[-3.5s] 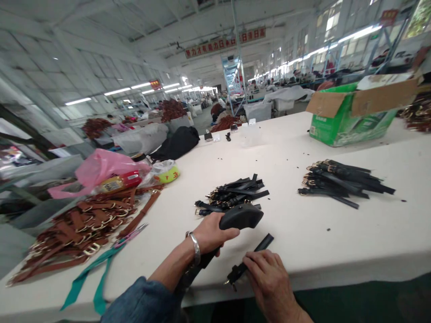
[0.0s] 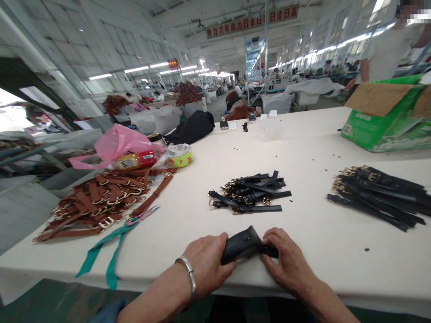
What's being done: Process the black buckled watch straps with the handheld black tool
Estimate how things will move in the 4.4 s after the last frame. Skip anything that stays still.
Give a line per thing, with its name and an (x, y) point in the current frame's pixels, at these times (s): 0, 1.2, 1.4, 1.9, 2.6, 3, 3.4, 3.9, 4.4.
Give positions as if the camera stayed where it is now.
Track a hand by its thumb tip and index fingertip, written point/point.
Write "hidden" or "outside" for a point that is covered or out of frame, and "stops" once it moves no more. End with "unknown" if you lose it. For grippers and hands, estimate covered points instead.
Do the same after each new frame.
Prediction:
black handheld electric trimmer: (236, 247) (223, 252) (228, 254) (207, 246) (233, 250) (229, 254) (216, 263) (223, 253) (217, 256)
black strap with gold buckle: (272, 252) (271, 250) (272, 248) (261, 246) (272, 251) (271, 255) (267, 253) (269, 251) (267, 249)
left hand: (231, 262)/(225, 253) (220, 270)/(214, 261) (222, 271)/(216, 262) (202, 264)/(198, 259) (226, 267)/(221, 256) (223, 272)/(219, 261) (210, 279)/(207, 268) (214, 270)/(209, 258) (212, 274)/(207, 262)
right hand: (269, 256)/(264, 250) (267, 258)/(261, 251) (264, 253)/(258, 251) (268, 251)/(258, 251) (265, 257)/(261, 259) (265, 257)/(261, 258) (266, 257)/(258, 254) (266, 257)/(257, 243) (268, 258)/(263, 253)

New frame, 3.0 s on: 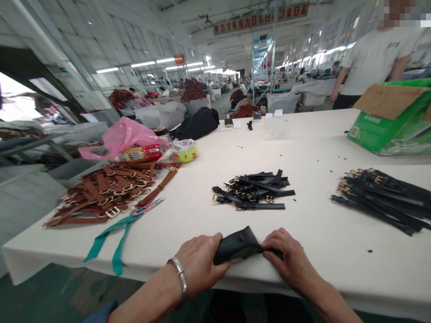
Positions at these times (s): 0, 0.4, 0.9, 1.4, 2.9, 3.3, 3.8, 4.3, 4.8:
black handheld electric trimmer: (232, 247) (220, 255) (226, 246) (220, 248) (242, 248) (247, 247) (246, 244) (242, 248) (219, 243)
left hand: (227, 264)/(223, 253) (214, 269)/(210, 259) (218, 261)/(213, 250) (216, 265)/(211, 254) (235, 263)/(231, 249) (238, 261)/(233, 249) (239, 257)/(234, 247) (236, 265)/(231, 252) (215, 256)/(209, 249)
right hand: (268, 252)/(263, 252) (268, 252)/(261, 249) (269, 252)/(260, 238) (271, 254)/(265, 248) (281, 257)/(265, 233) (281, 256)/(266, 230) (281, 257)/(266, 231) (281, 256)/(265, 232) (281, 257)/(266, 235)

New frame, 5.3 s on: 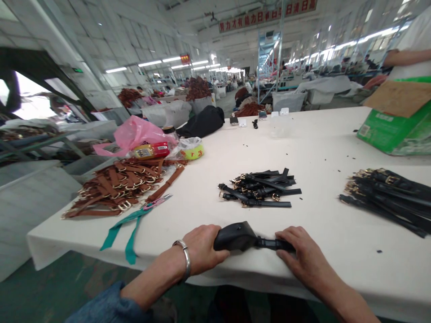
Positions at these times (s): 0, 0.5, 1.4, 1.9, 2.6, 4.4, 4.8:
black handheld electric trimmer: (232, 237) (227, 241) (221, 243) (221, 252) (244, 256) hidden hidden
black strap with gold buckle: (277, 245) (271, 245) (269, 246) (275, 253) (284, 254) (340, 216) (392, 193)
left hand: (226, 252)/(221, 243) (223, 255)/(217, 247) (215, 259)/(210, 251) (215, 270)/(213, 260) (237, 274)/(230, 259) unknown
right hand: (283, 252)/(275, 240) (268, 248)/(265, 243) (268, 249)/(263, 243) (273, 259)/(267, 255) (278, 260)/(273, 256) (336, 219)/(335, 214) (370, 191)/(372, 187)

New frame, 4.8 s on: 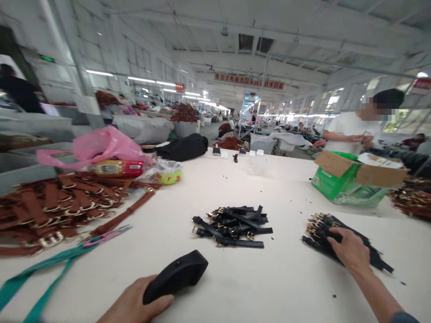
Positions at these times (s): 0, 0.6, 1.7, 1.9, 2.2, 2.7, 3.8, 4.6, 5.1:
black handheld electric trimmer: hidden (171, 278) (206, 288) (200, 293) (217, 286) (211, 287) (226, 281) (224, 276) (226, 281)
black strap with gold buckle: (338, 237) (342, 224) stops
black strap with gold buckle: (240, 243) (236, 251) (249, 288) (247, 289) (249, 290) (250, 291) stops
right hand: (325, 234)/(326, 230) (234, 255)/(232, 252) (245, 298)/(239, 287) (246, 298)/(240, 288) (248, 299)/(241, 285) (252, 301)/(244, 289) stops

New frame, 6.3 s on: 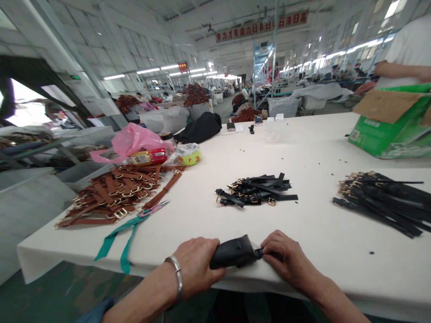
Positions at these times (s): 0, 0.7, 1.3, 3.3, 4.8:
black handheld electric trimmer: (230, 254) (221, 261) (220, 265) hidden (243, 256)
left hand: (222, 269)/(218, 260) (214, 275)/(210, 267) (210, 284)/(209, 274) unknown
right hand: (267, 257)/(264, 262) (266, 258)/(262, 260) (261, 257)/(257, 255) (270, 259)/(262, 250) (275, 257)/(265, 250)

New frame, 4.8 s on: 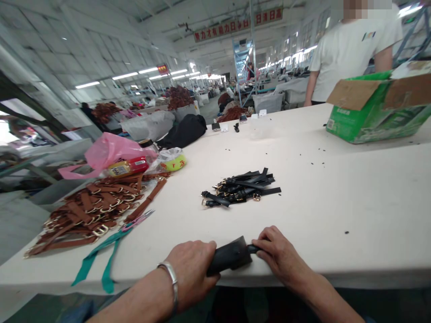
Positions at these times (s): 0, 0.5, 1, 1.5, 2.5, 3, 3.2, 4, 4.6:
black handheld electric trimmer: (226, 257) (225, 247) (218, 245) (214, 249) (205, 244) (213, 278) (224, 271) stops
black strap with gold buckle: (261, 249) (261, 247) (258, 247) (257, 248) (252, 255) (259, 259) (262, 258) stops
left hand: (214, 273)/(214, 260) (215, 262)/(211, 255) (211, 263)/(207, 258) (207, 267)/(202, 262) (201, 259)/(197, 255) (200, 300)/(199, 285) (214, 292)/(210, 279) (217, 295)/(211, 280) (215, 289)/(211, 281)
right hand: (260, 251)/(250, 246) (260, 251)/(251, 246) (261, 253)/(252, 248) (260, 254)/(252, 250) (262, 256)/(255, 253) (257, 266)/(252, 266) (261, 268)/(253, 268) (272, 266)/(255, 248) (271, 267)/(258, 251)

